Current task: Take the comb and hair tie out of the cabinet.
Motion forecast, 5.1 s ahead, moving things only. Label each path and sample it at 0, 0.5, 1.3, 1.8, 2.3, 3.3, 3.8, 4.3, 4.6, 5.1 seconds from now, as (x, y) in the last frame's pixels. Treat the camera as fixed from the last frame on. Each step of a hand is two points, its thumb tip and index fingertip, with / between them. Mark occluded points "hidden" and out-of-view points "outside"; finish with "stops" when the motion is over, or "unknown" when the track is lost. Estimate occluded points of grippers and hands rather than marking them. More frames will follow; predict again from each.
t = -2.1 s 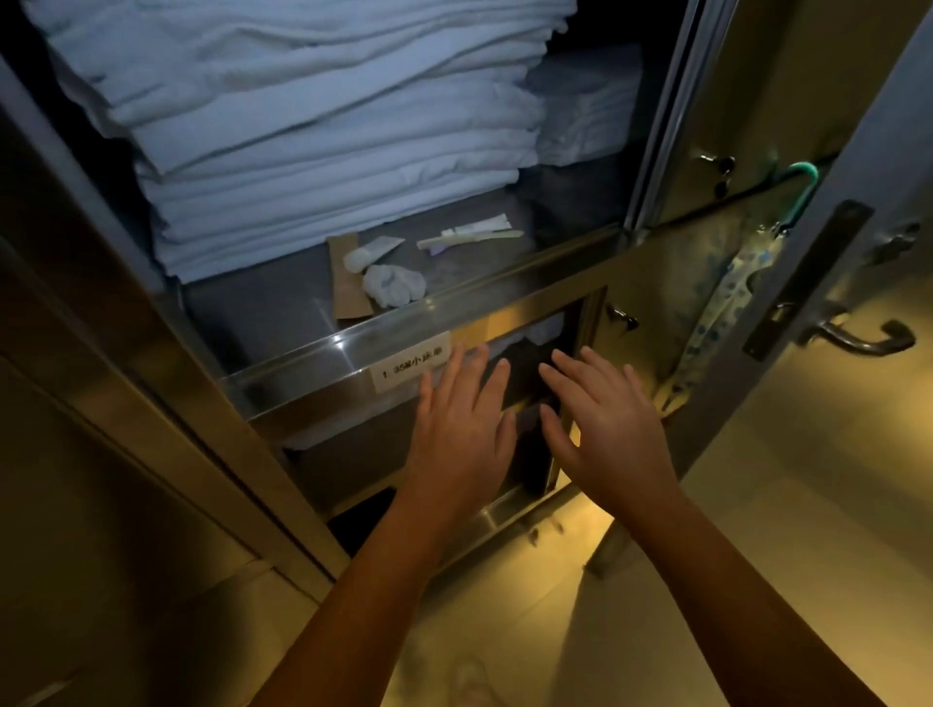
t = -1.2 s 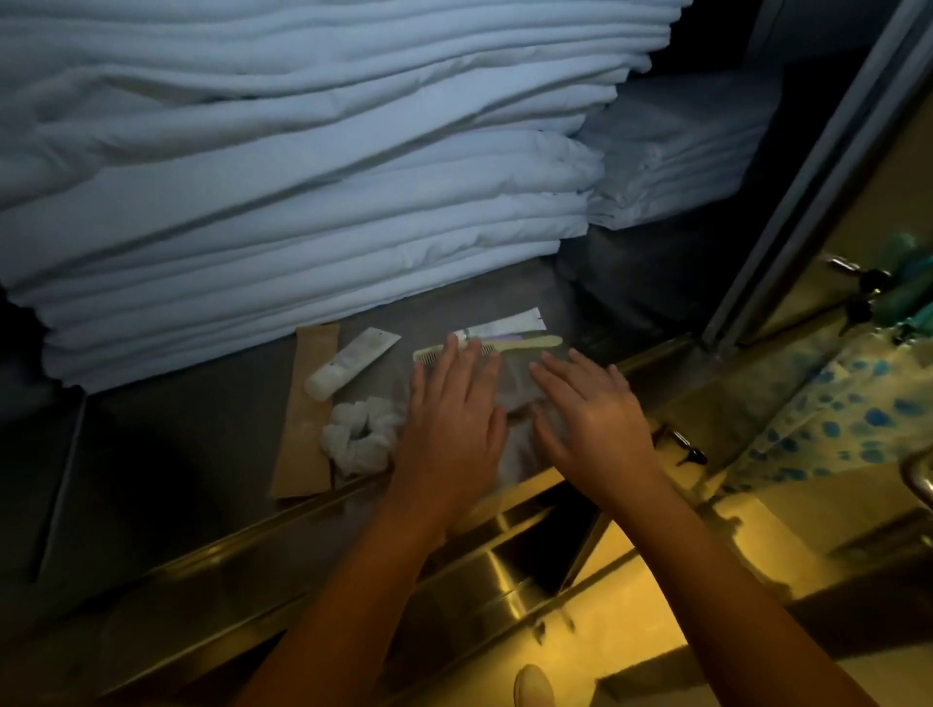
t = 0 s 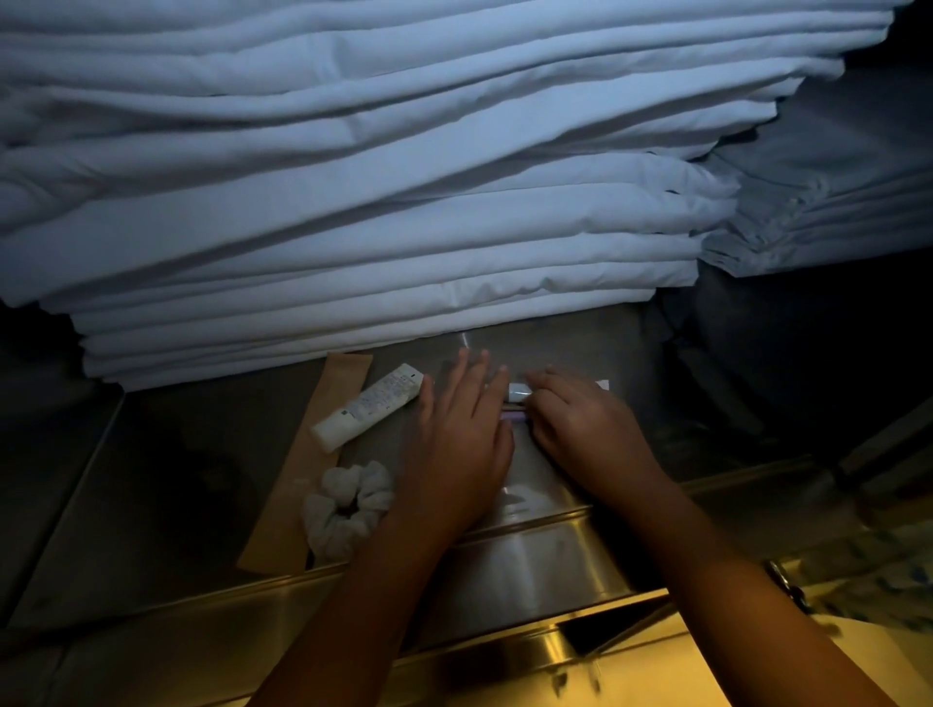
pale yellow comb: (555, 403) (574, 391) (636, 407) (636, 459) (636, 489) (601, 514) (599, 512) (628, 538) (577, 585) outside
thin purple stick: (510, 415) (514, 415) (508, 421) (521, 480) (534, 511) (496, 547) (487, 546) (487, 559) (405, 640) outside
left hand: (507, 419)/(500, 381) (504, 419)/(501, 379) (542, 445)/(513, 381) (536, 503)/(529, 437) (514, 553)/(527, 509) (533, 542)/(541, 477) (557, 628)/(532, 490) (536, 613)/(552, 542) (475, 690)/(480, 601) outside
right hand: (541, 417)/(538, 406) (576, 402)/(572, 380) (625, 422)/(621, 393) (629, 481)/(624, 447) (632, 534)/(618, 483) (592, 562)/(579, 521) (588, 537)/(562, 475) (603, 571)/(588, 526) (563, 603)/(529, 562) outside

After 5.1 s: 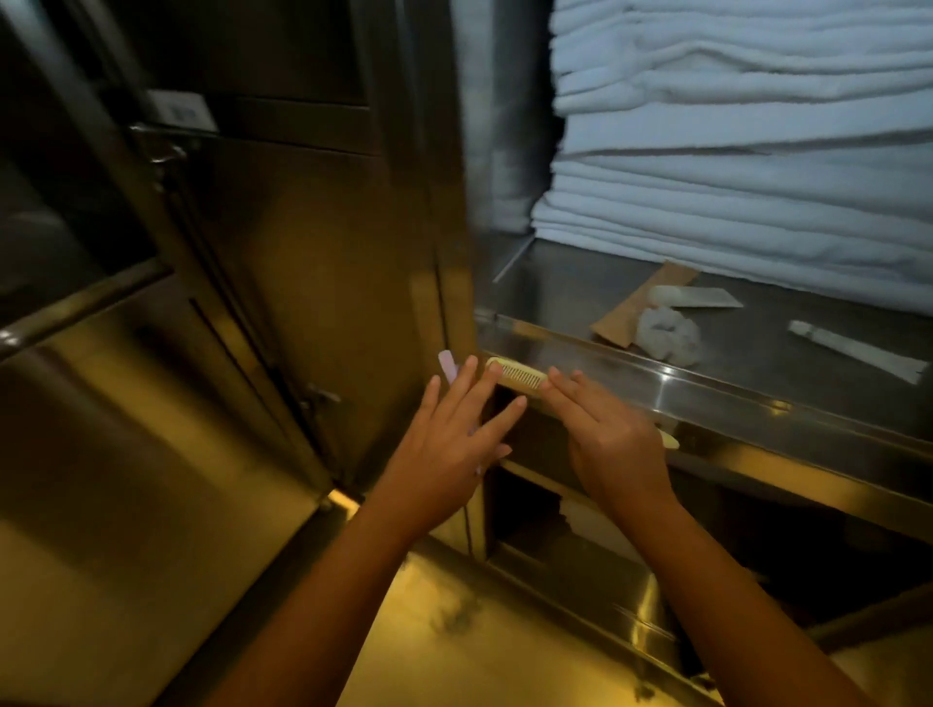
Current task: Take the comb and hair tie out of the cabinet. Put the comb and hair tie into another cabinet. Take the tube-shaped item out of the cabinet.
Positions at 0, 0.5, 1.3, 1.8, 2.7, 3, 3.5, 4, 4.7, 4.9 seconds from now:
pale yellow comb: (580, 399) (248, 408) (102, 312) (99, 272) (95, 261) (82, 255) (81, 257) (81, 257) hidden hidden
thin purple stick: (461, 396) (109, 447) outside outside (31, 283) (23, 277) (23, 275) (23, 275) hidden hidden
left hand: (496, 447)/(515, 396) (162, 475)/(171, 418) (44, 378)/(39, 337) (46, 310)/(38, 273) (83, 286)/(61, 255) (71, 280)/(40, 250) (98, 290)/(79, 256) (159, 314)/(159, 284) (393, 394)/(412, 350) (504, 435)/(528, 379)
right hand: (566, 415)/(552, 382) (240, 432)/(206, 400) (99, 341)/(68, 311) (104, 288)/(73, 269) (80, 267)/(65, 259) (71, 266)/(56, 253) (118, 282)/(107, 262) (190, 316)/(195, 293) (417, 401)/(437, 367) (535, 449)/(556, 411)

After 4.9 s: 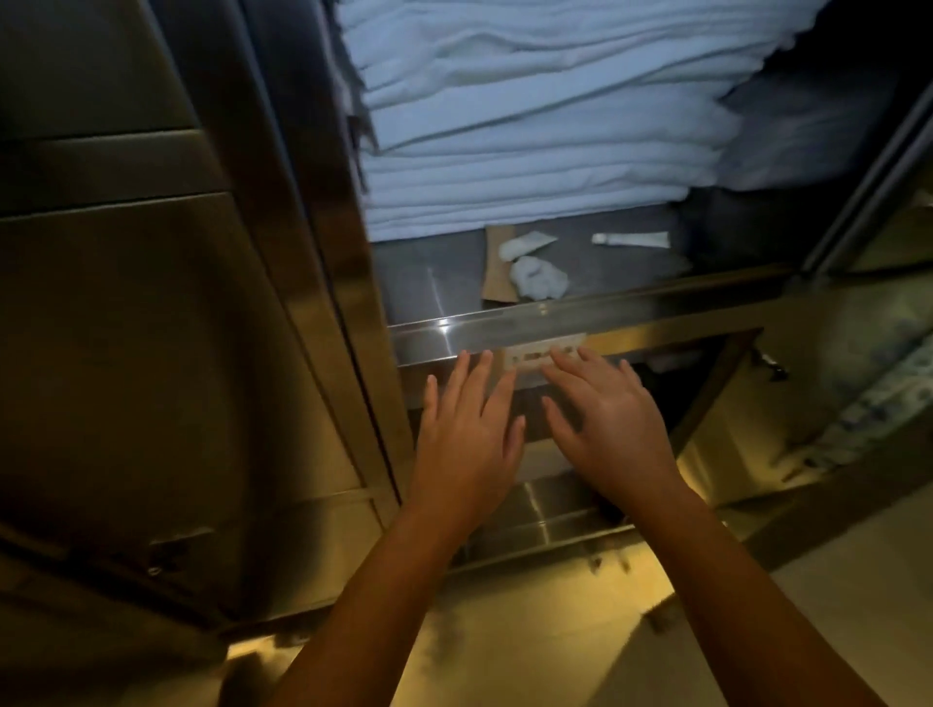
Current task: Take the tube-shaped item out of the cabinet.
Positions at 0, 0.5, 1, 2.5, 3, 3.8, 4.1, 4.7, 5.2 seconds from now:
slim white tube: (631, 239) (631, 239) (631, 239) (631, 242) (646, 257) (644, 279) (635, 282) (535, 310) (306, 465)
white scrunchie hair tie: (539, 277) (539, 277) (539, 277) (566, 260) (581, 273) (585, 284) (589, 275) (484, 333) (202, 605)
left hand: (523, 411)/(512, 353) (617, 355)/(604, 312) (563, 284)/(554, 247) (603, 268)/(588, 235) (611, 284)/(597, 254) (593, 297)/(587, 282) (587, 287)/(586, 269) (480, 355)/(473, 321) (220, 637)/(195, 558)
right hand: (549, 407)/(546, 367) (668, 346)/(665, 314) (623, 285)/(620, 262) (611, 249)/(603, 225) (625, 268)/(616, 242) (631, 294)/(623, 267) (628, 301)/(617, 273) (532, 322)/(507, 311) (312, 503)/(257, 492)

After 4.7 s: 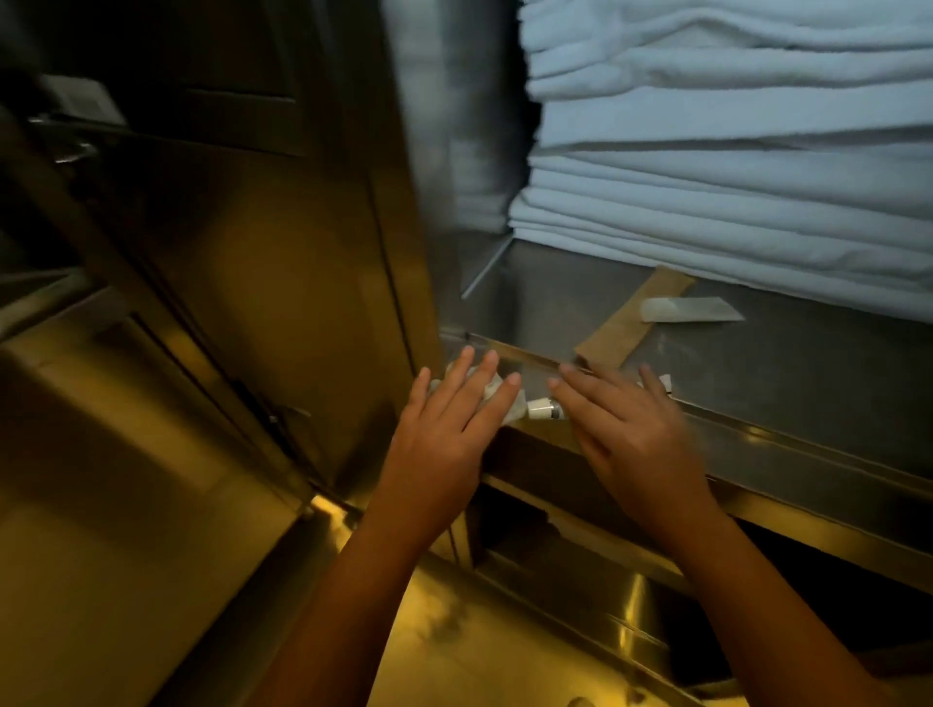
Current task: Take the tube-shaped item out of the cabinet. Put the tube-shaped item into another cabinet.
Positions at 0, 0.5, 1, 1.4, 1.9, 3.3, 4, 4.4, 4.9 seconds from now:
slim white tube: (598, 399) (270, 423) (88, 382) (19, 310) outside (3, 280) (12, 279) (12, 279) hidden
white scrunchie hair tie: (483, 396) (111, 482) outside outside outside hidden outside hidden hidden
left hand: (474, 416)/(503, 375) (144, 507)/(160, 442) outside outside outside outside (76, 321)/(80, 284) (208, 403)/(225, 360) (402, 467)/(442, 418)
right hand: (571, 412)/(555, 383) (265, 454)/(223, 421) (93, 411)/(39, 388) (24, 339)/outside outside outside (95, 322)/(108, 287) (241, 410)/(262, 366) (448, 497)/(487, 458)

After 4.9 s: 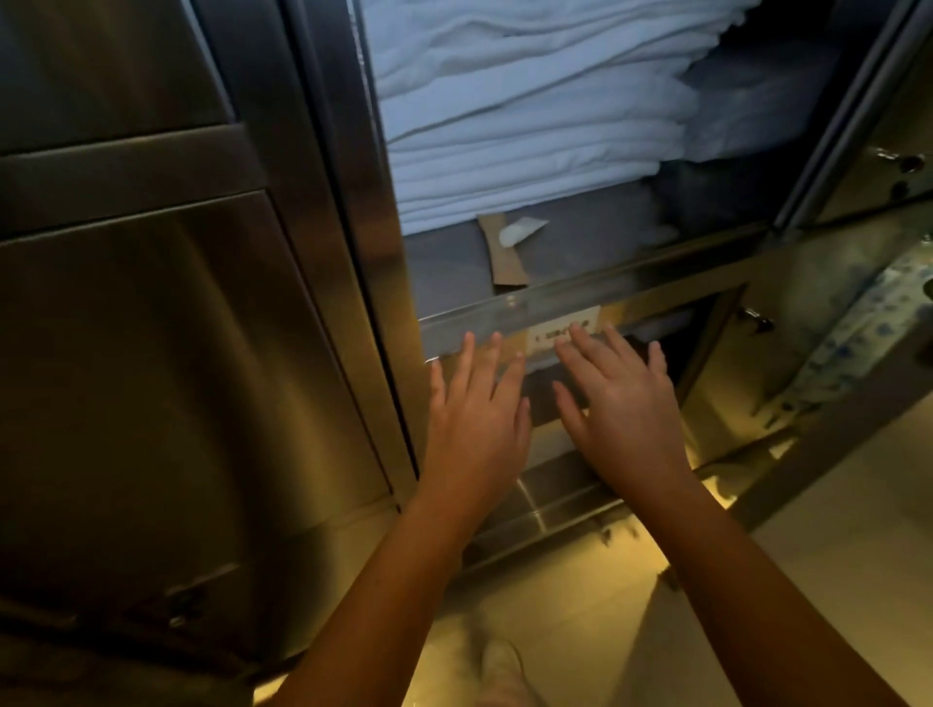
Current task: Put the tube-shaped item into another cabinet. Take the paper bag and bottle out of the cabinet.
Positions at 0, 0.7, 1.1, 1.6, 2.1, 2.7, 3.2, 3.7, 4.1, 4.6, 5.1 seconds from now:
narrow brown paper bag: (501, 252) (501, 252) (501, 252) (500, 249) (508, 262) (516, 277) (520, 269) (517, 281) (501, 328) (408, 473) outside
wide white squeeze bottle: (520, 230) (520, 230) (520, 230) (524, 229) (553, 248) (569, 264) (574, 267) (567, 269) (546, 304) (457, 408) (197, 574)
left hand: (525, 393)/(521, 341) (540, 269)/(532, 234) (529, 259)/(505, 225) (537, 266)/(497, 231) (566, 287)/(508, 245) (553, 305)/(518, 259) (528, 309)/(526, 258) (510, 322)/(507, 281) (502, 353)/(480, 324) (413, 520)/(376, 484) outside
right hand: (562, 389)/(566, 344) (563, 270)/(562, 240) (537, 249)/(527, 219) (519, 247)/(503, 225) (546, 268)/(528, 240) (564, 281)/(547, 254) (570, 288)/(551, 264) (566, 299)/(543, 270) (543, 337)/(518, 306) (464, 453)/(420, 429) (239, 621)/(139, 645)

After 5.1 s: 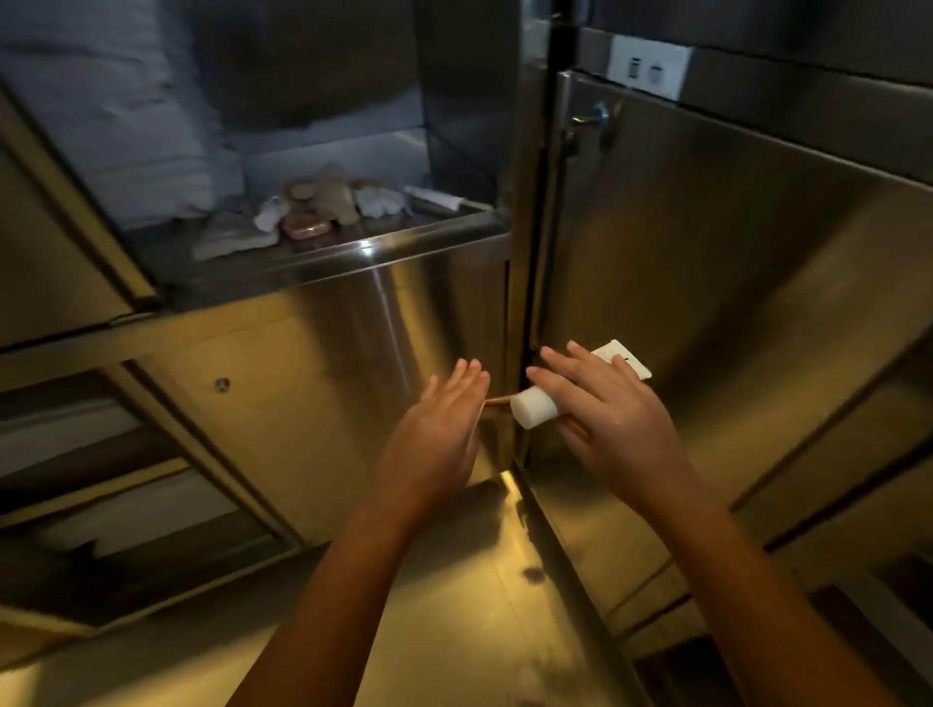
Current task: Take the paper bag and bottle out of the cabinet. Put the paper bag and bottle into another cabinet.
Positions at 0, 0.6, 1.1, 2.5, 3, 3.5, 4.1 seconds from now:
narrow brown paper bag: (497, 402) (429, 309) (361, 217) (337, 172) (350, 171) stops
wide white squeeze bottle: (579, 385) (493, 280) (412, 209) (382, 173) (375, 186) stops
left hand: (467, 420)/(479, 373) (414, 308)/(408, 272) (335, 216)/(334, 192) (341, 181)/(336, 153) (378, 201)/(363, 164) (366, 175)/(353, 149) (301, 198)/(281, 167)
right hand: (555, 425)/(536, 372) (480, 321)/(458, 273) (398, 242)/(383, 204) (374, 190)/(356, 169) (381, 189)/(365, 173) (375, 184)/(361, 160) (316, 191)/(298, 166)

